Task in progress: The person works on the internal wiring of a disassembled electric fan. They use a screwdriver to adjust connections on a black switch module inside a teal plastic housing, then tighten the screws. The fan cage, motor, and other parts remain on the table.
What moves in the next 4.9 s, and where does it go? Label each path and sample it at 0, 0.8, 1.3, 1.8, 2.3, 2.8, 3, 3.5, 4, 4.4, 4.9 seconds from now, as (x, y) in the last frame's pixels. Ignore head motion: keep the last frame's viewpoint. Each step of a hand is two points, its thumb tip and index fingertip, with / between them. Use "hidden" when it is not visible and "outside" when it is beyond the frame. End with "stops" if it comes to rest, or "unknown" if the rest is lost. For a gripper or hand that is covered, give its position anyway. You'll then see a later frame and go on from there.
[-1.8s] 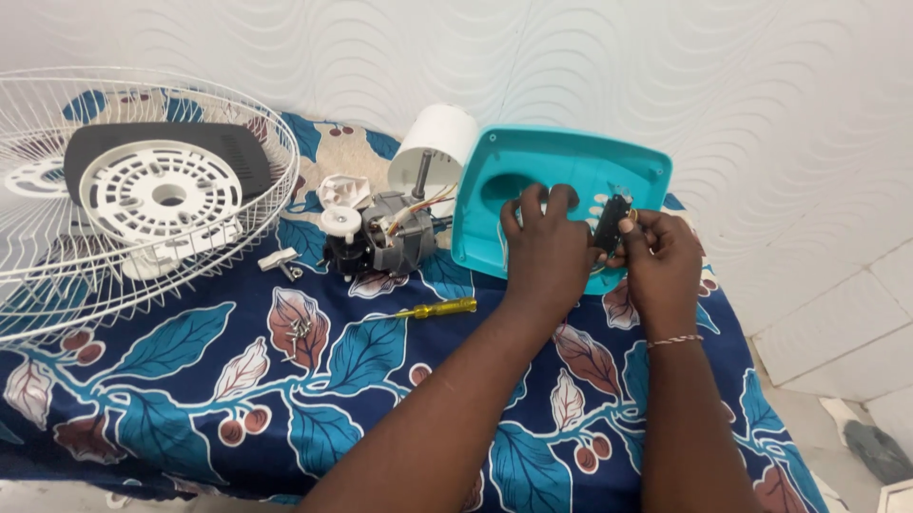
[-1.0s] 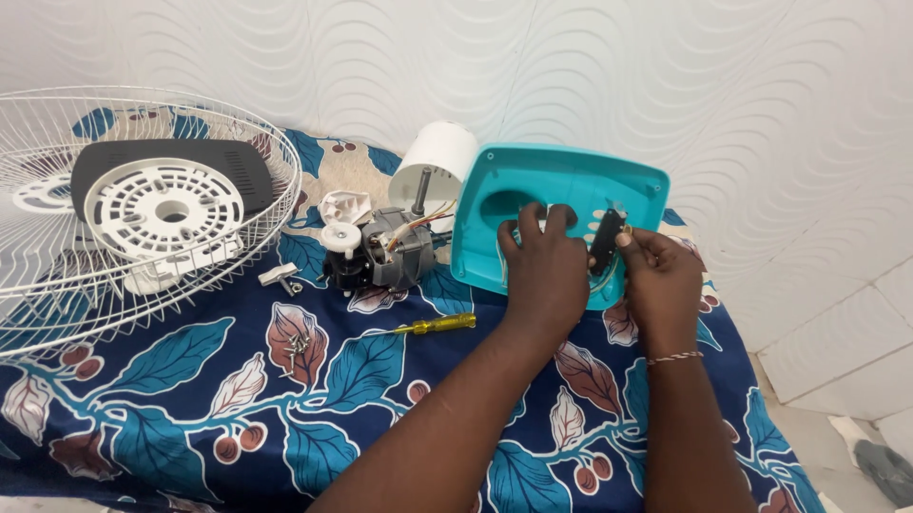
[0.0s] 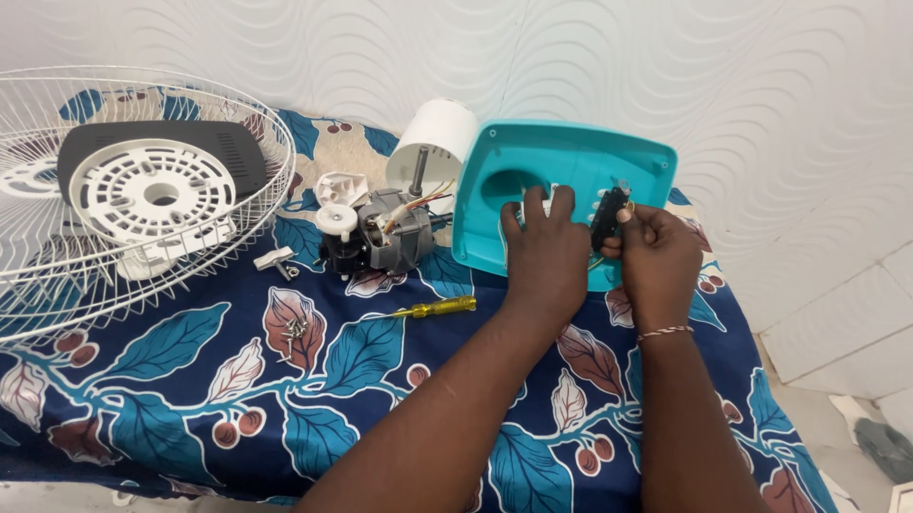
left hand: (569, 256)/(569, 257) (594, 239)/(608, 184) (596, 236)/(617, 182) (590, 237)/(616, 180) stops
right hand: (622, 213)/(622, 210) (620, 212)/(628, 211) (618, 212)/(627, 207) (678, 213)/(664, 184) (643, 196)/(653, 194) (636, 191)/(646, 190) (642, 192)/(645, 185) (619, 197)/(629, 192) (626, 194)/(636, 186) (627, 193)/(656, 163) (630, 192)/(633, 185)

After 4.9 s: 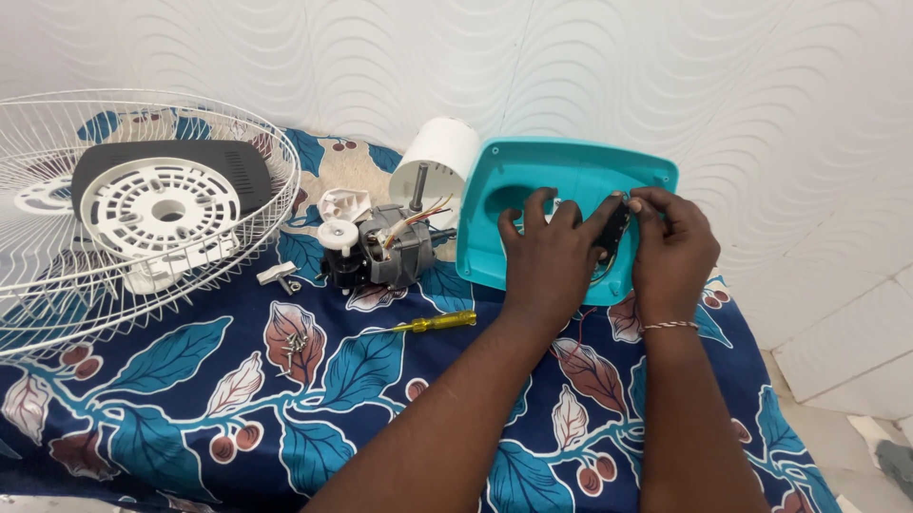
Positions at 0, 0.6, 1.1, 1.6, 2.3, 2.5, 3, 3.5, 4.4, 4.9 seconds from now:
left hand: (597, 252)/(619, 191) (597, 250)/(617, 190) (599, 252)/(620, 194) (597, 251)/(616, 193) (600, 248)/(604, 206) (611, 222)/(612, 192) (623, 215)/(628, 149) (623, 204)/(632, 155) stops
right hand: (637, 202)/(639, 195) (636, 203)/(658, 168) (639, 203)/(664, 154) (629, 197)/(632, 193) (630, 201)/(635, 190) (631, 200)/(638, 187) (633, 203)/(651, 190) (634, 204)/(641, 191) (688, 226)/(686, 214) (470, 349)/(472, 317)

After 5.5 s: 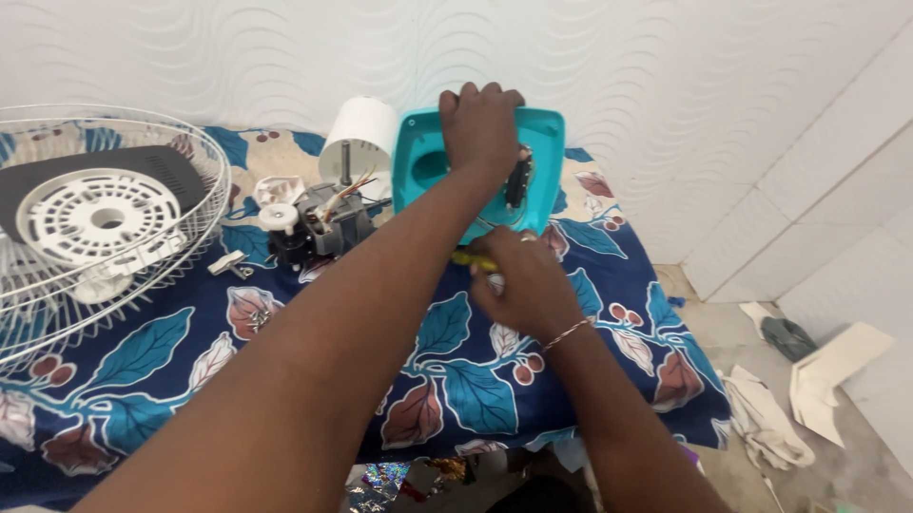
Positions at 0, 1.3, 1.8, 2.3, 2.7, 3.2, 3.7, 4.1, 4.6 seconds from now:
yellow screwdriver: (471, 259) (558, 191) (557, 190) (559, 191) (557, 193) (592, 222) (562, 253) (557, 249) (552, 244)
right hand: (479, 273)/(477, 252) (558, 192)/(567, 185) (557, 190)/(565, 184) (558, 193)/(566, 186) (556, 193)/(564, 186) (593, 222)/(598, 217) (557, 256)/(557, 247) (530, 252)/(524, 251) (545, 169)/(548, 163)

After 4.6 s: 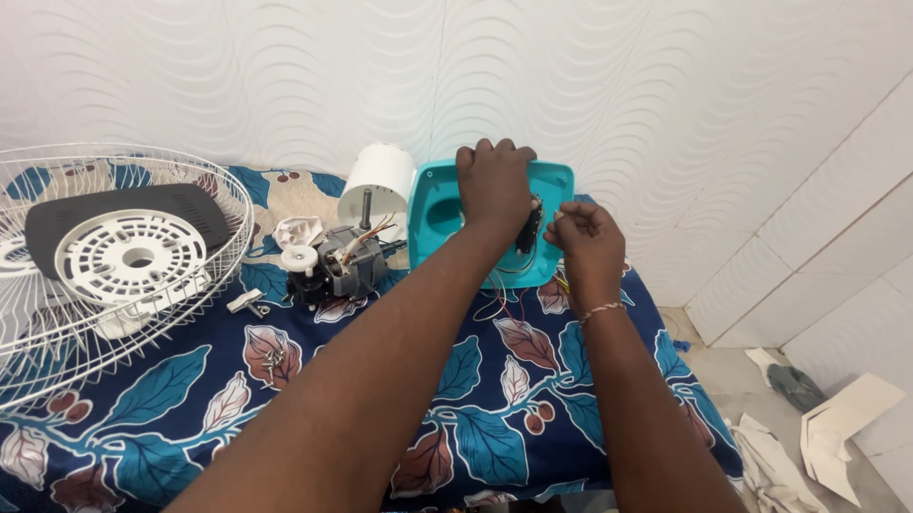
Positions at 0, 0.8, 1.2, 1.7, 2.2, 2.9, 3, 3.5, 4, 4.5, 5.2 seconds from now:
yellow screwdriver: (561, 281) (561, 281) (561, 281) (561, 281) (561, 281) (561, 281) (561, 281) (561, 281) (574, 288) (592, 232) (573, 234)
right hand: (559, 214)/(562, 208) (543, 205)/(545, 199) (542, 201)/(541, 197) (543, 199)/(542, 196) (535, 196)/(540, 200) (540, 197)/(546, 201) (541, 199)/(547, 200) (568, 231)/(574, 229) (582, 299)/(597, 296) (603, 247)/(609, 235) (582, 243)/(585, 233)

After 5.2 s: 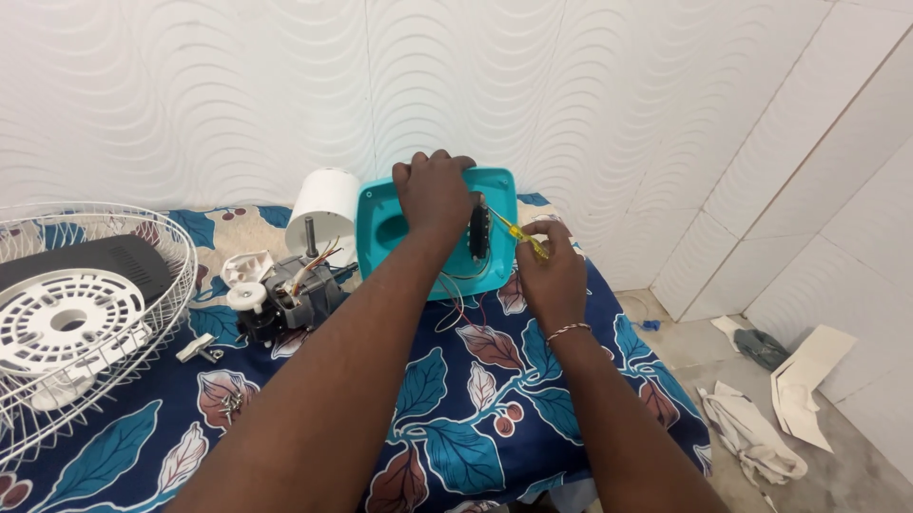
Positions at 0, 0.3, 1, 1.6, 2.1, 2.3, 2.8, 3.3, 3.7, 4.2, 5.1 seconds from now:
yellow screwdriver: (519, 234) (520, 233) (519, 232) (519, 234) (519, 234) (518, 235) (518, 230) (507, 219) stops
right hand: (523, 242)/(525, 232) (523, 244)/(526, 234) (524, 242)/(527, 234) (525, 246)/(528, 238) (526, 243)/(528, 236) (525, 243)/(526, 237) (529, 236)/(523, 233) (504, 223)/(516, 215) (511, 209)/(523, 222) (506, 211)/(525, 227) (507, 212)/(526, 217)

